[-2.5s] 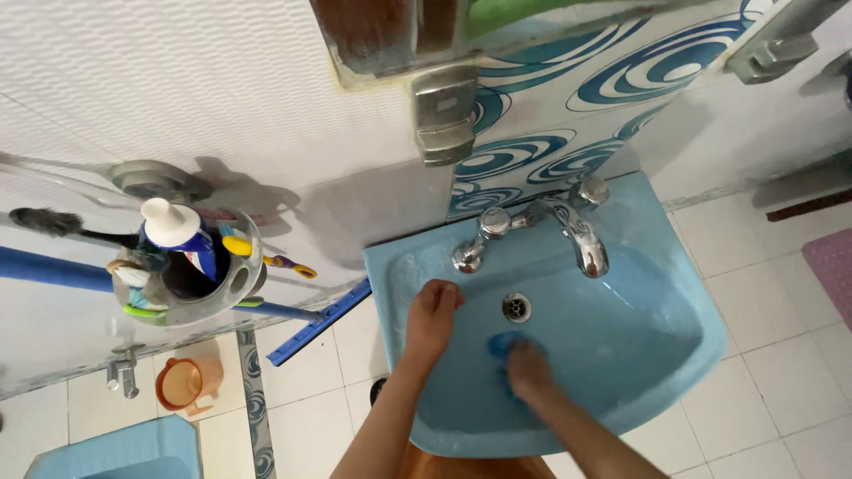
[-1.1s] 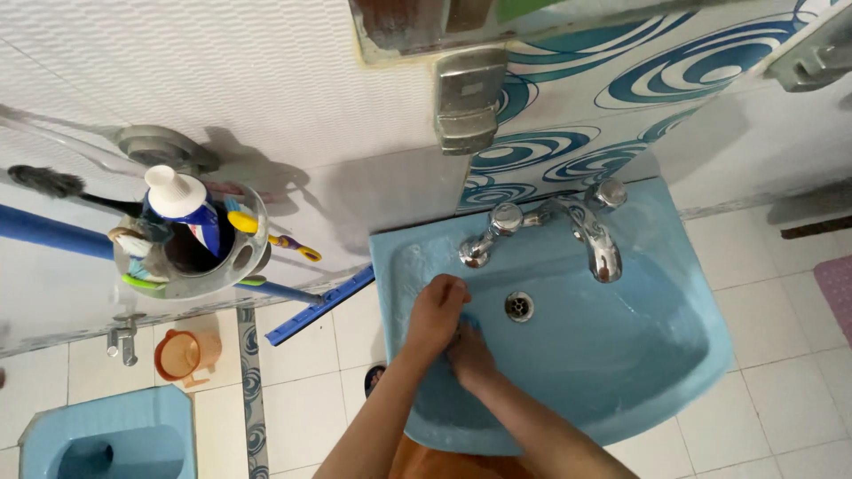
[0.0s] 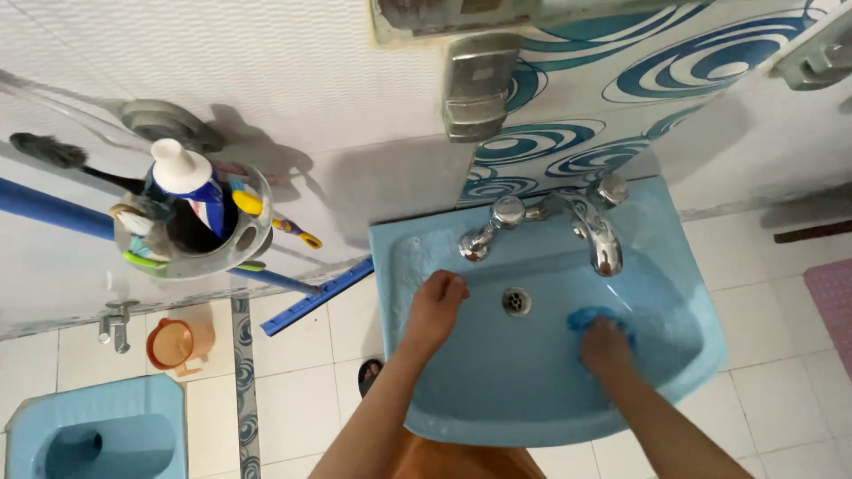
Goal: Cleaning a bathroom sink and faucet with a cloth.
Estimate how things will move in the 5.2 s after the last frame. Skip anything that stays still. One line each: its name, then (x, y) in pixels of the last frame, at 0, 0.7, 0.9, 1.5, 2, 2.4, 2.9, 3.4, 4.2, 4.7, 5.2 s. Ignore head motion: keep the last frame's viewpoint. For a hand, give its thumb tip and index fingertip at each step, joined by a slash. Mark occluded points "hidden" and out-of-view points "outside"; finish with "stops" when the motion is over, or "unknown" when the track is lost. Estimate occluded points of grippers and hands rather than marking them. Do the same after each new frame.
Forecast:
blue cleaning cloth: (599, 327) (504, 375) (456, 382) (493, 377) (427, 357) (440, 339) (444, 342) (444, 340) (419, 272) (483, 392) (571, 364)
left hand: (457, 276)/(459, 281) (448, 269)/(452, 275) (447, 269)/(451, 273) (471, 268)/(474, 271) (445, 271)/(451, 274) (421, 271)/(429, 275) (411, 272)/(419, 274) (417, 275)/(425, 279) (417, 277)/(424, 281) (447, 276)/(458, 278) (483, 269)/(491, 271)
right hand: (579, 338)/(586, 330) (503, 384)/(512, 377) (457, 384)/(465, 380) (497, 381)/(502, 373) (424, 359)/(429, 350) (437, 328)/(442, 319) (433, 337)/(439, 323) (437, 331)/(435, 321) (378, 292)/(394, 261) (489, 403)/(483, 390) (546, 375)/(552, 362)

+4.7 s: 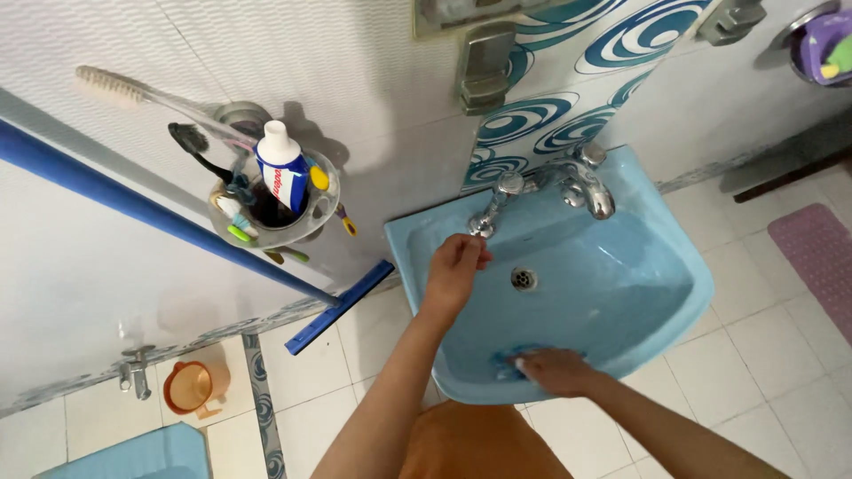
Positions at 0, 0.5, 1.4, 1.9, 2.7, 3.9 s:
blue cleaning cloth: (516, 363) (589, 327) (530, 372) (642, 339) (624, 236) (572, 325)
left hand: (475, 243)/(483, 246) (503, 236)/(510, 239) (529, 257)/(534, 259) (532, 264)/(538, 264) (548, 261)/(550, 256) (510, 304)/(513, 297)
right hand: (525, 370)/(516, 363) (569, 341)/(571, 330) (535, 388)/(508, 379) (648, 362)/(617, 344) (652, 256)/(629, 256) (581, 332)/(559, 323)

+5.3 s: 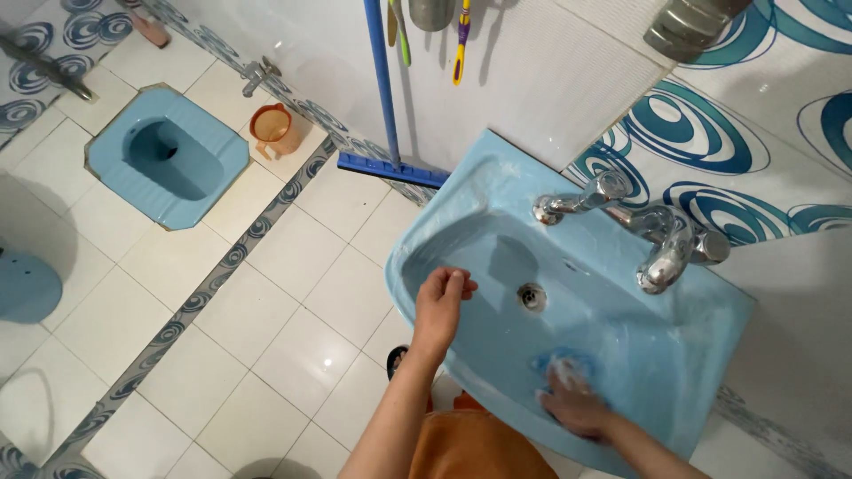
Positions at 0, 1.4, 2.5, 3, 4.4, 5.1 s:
blue cleaning cloth: (563, 369) (590, 388) (561, 361) (557, 321) (462, 330) (538, 304)
left hand: (457, 272)/(468, 277) (481, 271)/(489, 276) (515, 270)/(521, 275) (504, 279)/(510, 284) (453, 270)/(462, 274) (443, 261)/(453, 266)
right hand: (540, 396)/(550, 368) (555, 401)/(576, 383) (551, 379)/(554, 350) (527, 344)/(543, 314) (438, 327)/(425, 310) (520, 322)/(533, 293)

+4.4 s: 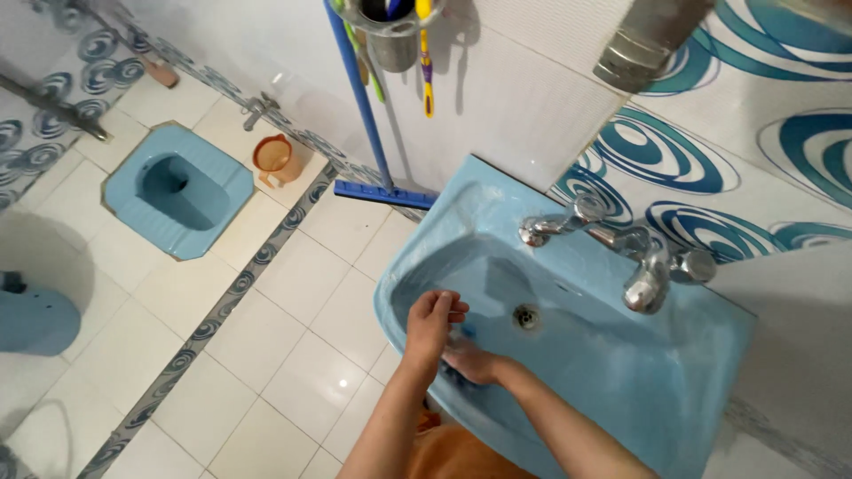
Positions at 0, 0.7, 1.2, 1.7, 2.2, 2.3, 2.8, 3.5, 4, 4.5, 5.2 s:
blue cleaning cloth: (461, 349) (537, 320) (466, 275) (540, 316) (543, 308) (537, 303) (524, 315) (537, 330) (533, 339) (540, 351) (495, 331)
left hand: (444, 290)/(455, 294) (434, 282)/(445, 286) (425, 287)/(436, 292) (433, 291)/(445, 295) (430, 292)/(441, 299) (431, 291)/(443, 299) (434, 282)/(446, 288) (441, 278)/(451, 284) (450, 281)/(460, 288) (455, 281)/(465, 287) (464, 279)/(473, 285)
right hand: (435, 346)/(424, 329) (519, 339)/(531, 309) (441, 301)/(465, 268) (513, 326)/(541, 303) (548, 319)/(529, 303) (546, 317)/(525, 304) (516, 313)/(525, 312) (531, 354)/(521, 319) (524, 361)/(508, 331) (532, 370)/(520, 335) (472, 348)/(473, 333)

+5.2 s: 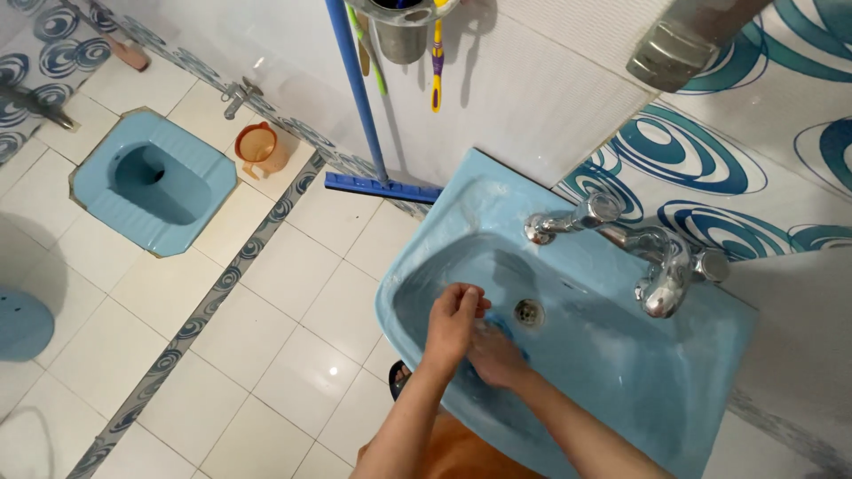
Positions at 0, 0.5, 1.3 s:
blue cleaning cloth: (498, 338) (602, 364) (587, 269)
right hand: (476, 355)/(476, 339) (601, 380)/(596, 348) (574, 294)/(611, 256)

